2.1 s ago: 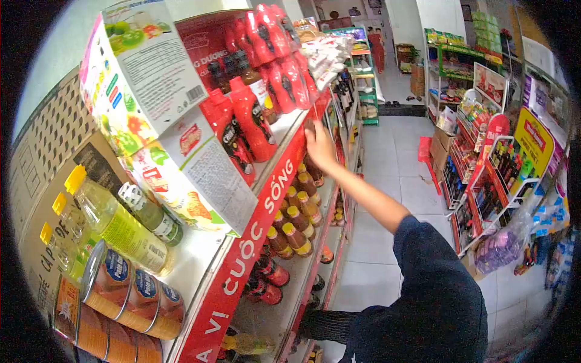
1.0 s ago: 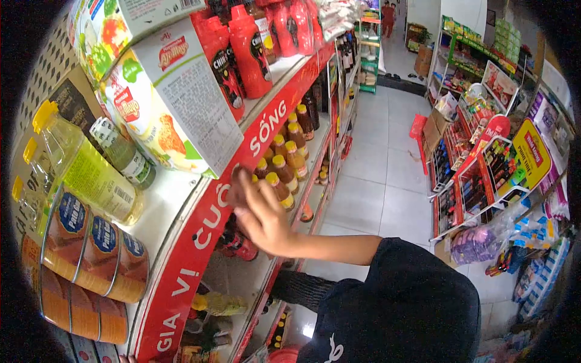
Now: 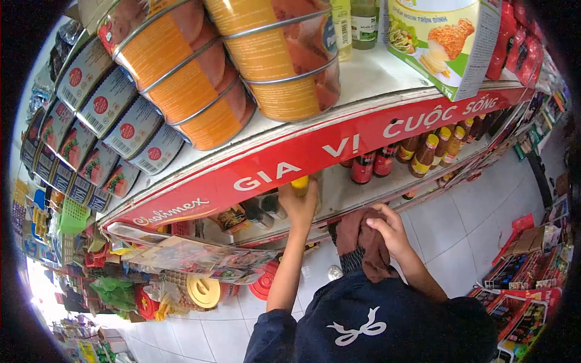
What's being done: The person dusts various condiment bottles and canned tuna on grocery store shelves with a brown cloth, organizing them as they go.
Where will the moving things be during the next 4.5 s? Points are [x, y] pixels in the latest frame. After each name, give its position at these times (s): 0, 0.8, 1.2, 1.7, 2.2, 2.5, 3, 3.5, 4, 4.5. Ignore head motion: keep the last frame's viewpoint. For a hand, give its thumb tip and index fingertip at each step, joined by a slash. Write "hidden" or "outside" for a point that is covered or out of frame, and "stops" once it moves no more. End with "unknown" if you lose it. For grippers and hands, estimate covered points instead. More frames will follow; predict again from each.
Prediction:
brown cloth: [363, 240] [400, 219] [414, 214] [409, 175] [475, 108] [447, 86] [432, 76] [375, 208] [383, 240] [347, 216]
vinegar bottle with yellow cap: [300, 188] [370, 222] [408, 227] [442, 197] [477, 34] [431, 8] outside [429, 40] stops
spice jar with green lid: [259, 216] [259, 216] [259, 216] [259, 216] [259, 216] [259, 216] [259, 216] [259, 216] [362, 234] [390, 235]
left hand: [314, 182]/[296, 174] [362, 222]/[346, 214] [435, 243]/[433, 244] [484, 266]/[494, 235] [455, 350]/[470, 336] [462, 334]/[483, 316] [430, 301]/[442, 288] [305, 199]/[278, 198] [377, 212]/[354, 213] [400, 212]/[381, 215]
right hand: [370, 220]/[365, 210] [401, 189]/[381, 187] [397, 182]/[384, 190] [421, 194]/[422, 167] [468, 63]/[477, 27] [421, 31]/[434, 15] [419, 28]/[433, 12] [382, 194]/[379, 179] [381, 200]/[368, 200] [387, 191]/[372, 197]

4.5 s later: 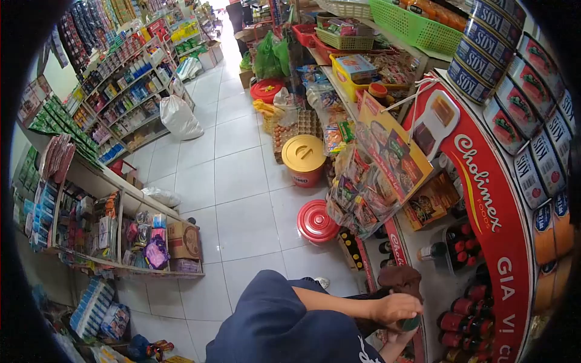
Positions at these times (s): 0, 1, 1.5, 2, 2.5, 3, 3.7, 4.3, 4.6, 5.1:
brown cloth: [398, 281] [378, 323] [418, 304] [422, 309] [401, 332] [401, 322] [420, 316] [423, 336] hidden hidden
spice jar with green lid: [407, 321] [417, 314] [411, 308] [420, 290] [429, 316] [425, 303] [428, 301] [444, 324] hidden hidden
left hand: [406, 331]/[416, 312] [417, 325]/[425, 303] [413, 309]/[417, 294] [423, 279]/[430, 275] [432, 320]/[442, 302] [428, 311]/[434, 293] [432, 297]/[432, 291] [442, 325]/[460, 301] [449, 294]/[454, 268] [435, 283]/[440, 270]
right hand: [419, 317]/[413, 304] [414, 316]/[403, 304] [405, 315]/[428, 299] [423, 312]/[431, 297] [434, 322]/[433, 304] [425, 301]/[422, 292] [422, 312]/[442, 312] [413, 332]/[441, 314] unknown

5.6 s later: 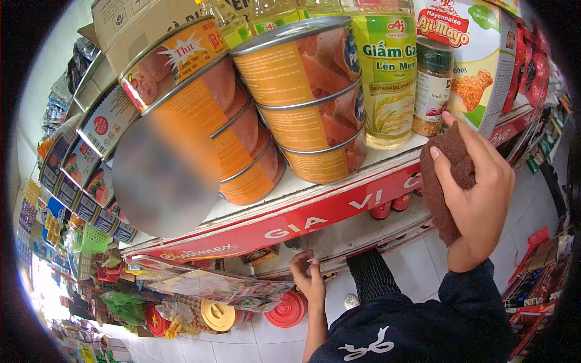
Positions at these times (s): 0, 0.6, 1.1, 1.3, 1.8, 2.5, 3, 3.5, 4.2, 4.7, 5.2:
brown cloth: [445, 181] [446, 164] [445, 148] [446, 155] [448, 169] [370, 287] [386, 290] [388, 281] [346, 271] [367, 273] [387, 284]
spice jar with green lid: [433, 88] [437, 73] [436, 60] [432, 57] [432, 49] hidden hidden hidden hidden hidden hidden
spice jar with green lid: [294, 244] [294, 244] [294, 244] [294, 244] [294, 244] [308, 238] [372, 276] [379, 268] [353, 272] [354, 286] [380, 259]
left hand: [314, 261]/[306, 255] [319, 258]/[311, 254] [320, 254]/[312, 251] [326, 254]/[318, 251] [329, 258]/[318, 253] [326, 240]/[307, 238] [373, 287]/[358, 274] [375, 289]/[363, 272] [346, 277]/[348, 266] [337, 295]/[358, 292] [370, 274]/[383, 281]
right hand: [444, 147]/[456, 119] [443, 141]/[439, 100] [442, 131]/[443, 84] [443, 128]/[442, 82] [435, 109]/[438, 62] [375, 275]/[367, 277] [373, 261]/[368, 269] [372, 257]/[374, 257] [340, 275]/[340, 240] [371, 273]/[359, 252] [389, 263]/[380, 247]

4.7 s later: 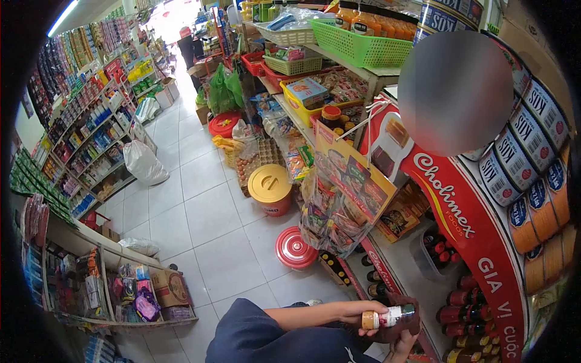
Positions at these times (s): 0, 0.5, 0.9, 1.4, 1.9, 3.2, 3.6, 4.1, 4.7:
brown cloth: [399, 322] [387, 343] [382, 330] [374, 337] [368, 345] [360, 351] [377, 345] [369, 350] [371, 347]
spice jar with green lid: [388, 317] [410, 326] [394, 308] [388, 318] [388, 321] [374, 326] [378, 325] [379, 322] [393, 325]
left hand: [389, 309]/[389, 323] [403, 326]/[391, 338] [387, 316]/[367, 332] [386, 324]/[378, 314] [390, 334]/[401, 307] [379, 341]/[380, 311] [380, 338]/[381, 309] [382, 336]/[384, 309] [392, 334]/[400, 310]
right hand: [405, 326]/[414, 308] [411, 337]/[419, 323] [388, 325]/[398, 312] [379, 337]/[385, 324] [374, 338]/[373, 327] [373, 338]/[371, 325] [378, 343]/[391, 326] [372, 340]/[374, 332] [387, 336]/[384, 329]

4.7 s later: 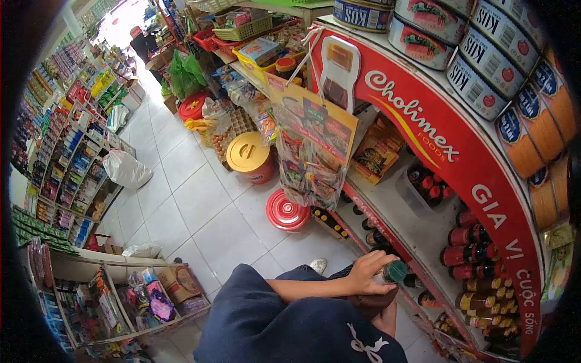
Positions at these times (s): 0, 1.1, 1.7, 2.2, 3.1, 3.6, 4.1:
brown cloth: [372, 301] [395, 290] [450, 307] [531, 303] [528, 290] [433, 244] [433, 244]
spice jar with green lid: [390, 274] [409, 267] [479, 316] hidden hidden hidden hidden
left hand: [391, 284]/[394, 257] [406, 264]/[403, 245] [400, 235]/[405, 215] [409, 238]/[415, 222] stops
right hand: [386, 287]/[382, 279] [401, 275]/[416, 255] [467, 323]/[504, 313] unknown

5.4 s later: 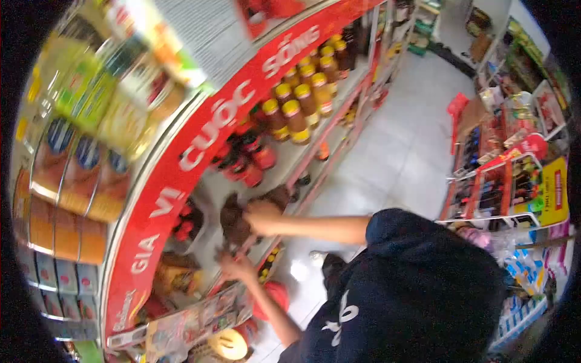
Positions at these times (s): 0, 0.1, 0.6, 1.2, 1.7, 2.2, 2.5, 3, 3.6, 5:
brown cloth: [247, 216] [270, 239] [457, 166] [467, 140] [497, 127] [518, 163] [524, 181] [547, 139] [524, 143] [519, 162]
fish sauce bottle with lime-green cap: hidden hidden hidden [521, 165] [521, 165] [527, 166] [531, 158] [550, 148] [533, 163] [522, 167]
left hand: [235, 248]/[221, 244] [242, 245]/[231, 240] [547, 119]/[551, 131] [530, 75]/[530, 77] [531, 112]/[531, 113] [528, 166]/[531, 164] [536, 161]/[537, 160] [555, 146]/[556, 145] [550, 162]/[549, 164] [532, 151]/[535, 156]
right hand: [257, 231]/[254, 219] [285, 247]/[281, 233] [462, 168]/[451, 168] [466, 131]/[460, 133] [501, 126]/[497, 129] [521, 167]/[521, 172] [525, 179]/[523, 184] [551, 143]/[551, 146] [528, 151]/[526, 157] [523, 167]/[520, 172]

